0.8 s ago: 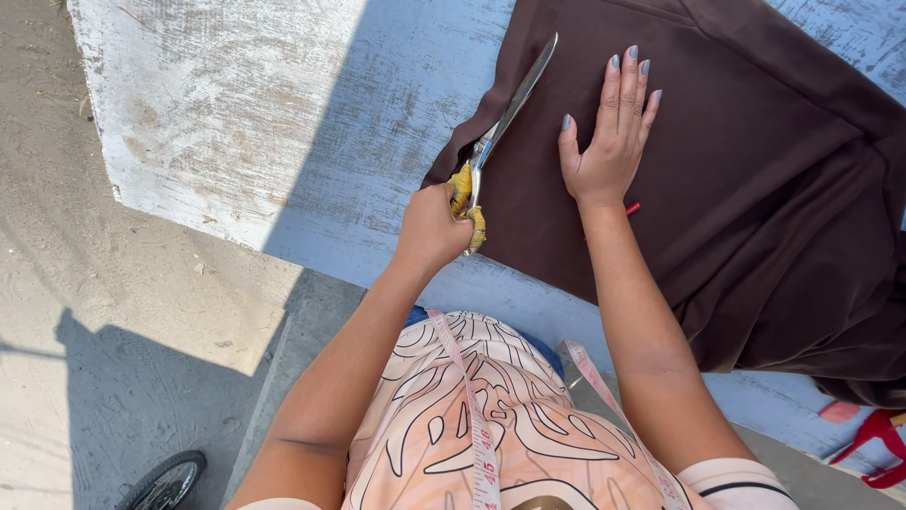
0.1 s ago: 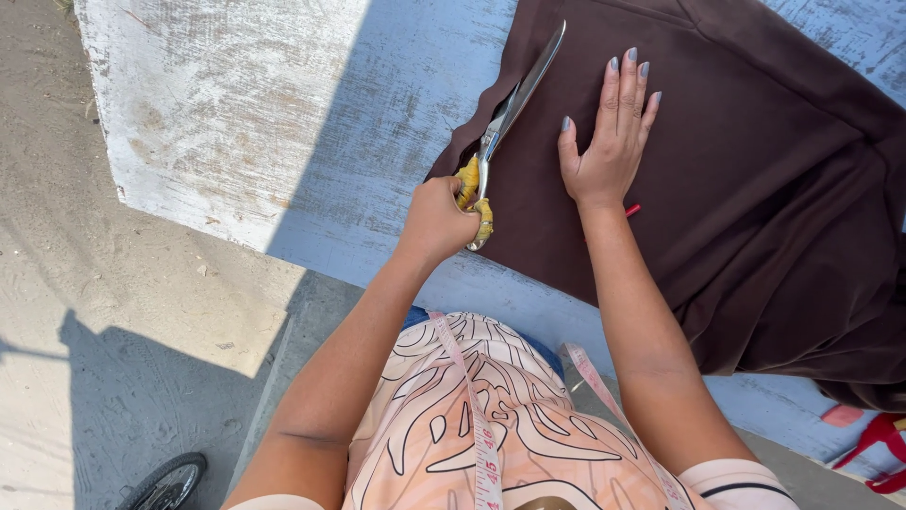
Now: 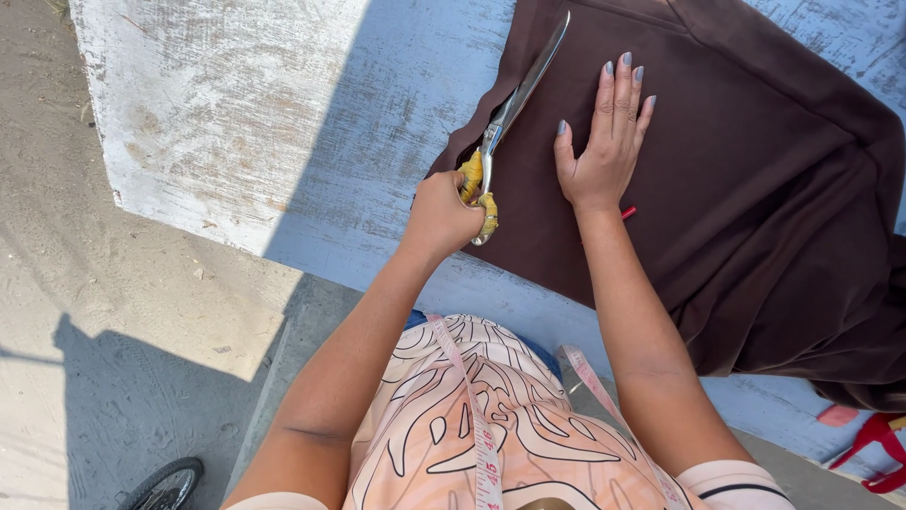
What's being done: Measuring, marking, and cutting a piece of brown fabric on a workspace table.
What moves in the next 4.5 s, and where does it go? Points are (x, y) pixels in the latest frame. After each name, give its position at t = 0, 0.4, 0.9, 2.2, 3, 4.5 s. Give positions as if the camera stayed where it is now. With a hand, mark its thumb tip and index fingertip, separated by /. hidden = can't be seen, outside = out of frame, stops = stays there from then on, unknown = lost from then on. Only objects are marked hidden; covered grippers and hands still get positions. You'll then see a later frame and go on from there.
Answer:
large metal scissors with yellow-wrapped handles: (494, 133) (495, 130) (483, 140) (498, 99) (505, 85) (528, 44)
left hand: (465, 214)/(450, 203) (471, 209)/(456, 203) (451, 214)/(439, 205) (473, 178)/(455, 169) (468, 166)/(452, 153) (499, 127)/(476, 116)

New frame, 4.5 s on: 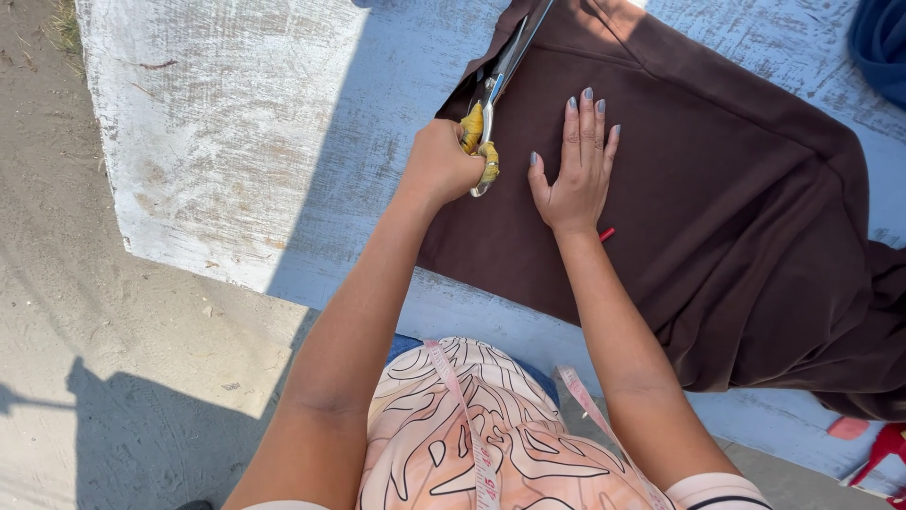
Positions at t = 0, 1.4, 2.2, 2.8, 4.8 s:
large metal scissors with yellow-wrapped handles: (493, 88) (508, 44) (513, 37) (521, 28) (280, 172)
left hand: (473, 161)/(450, 153) (482, 128)/(456, 116) (481, 121)/(456, 104) (486, 112)/(460, 95) (298, 237)/(285, 226)
right hand: (537, 150)/(571, 103) outside outside outside unknown

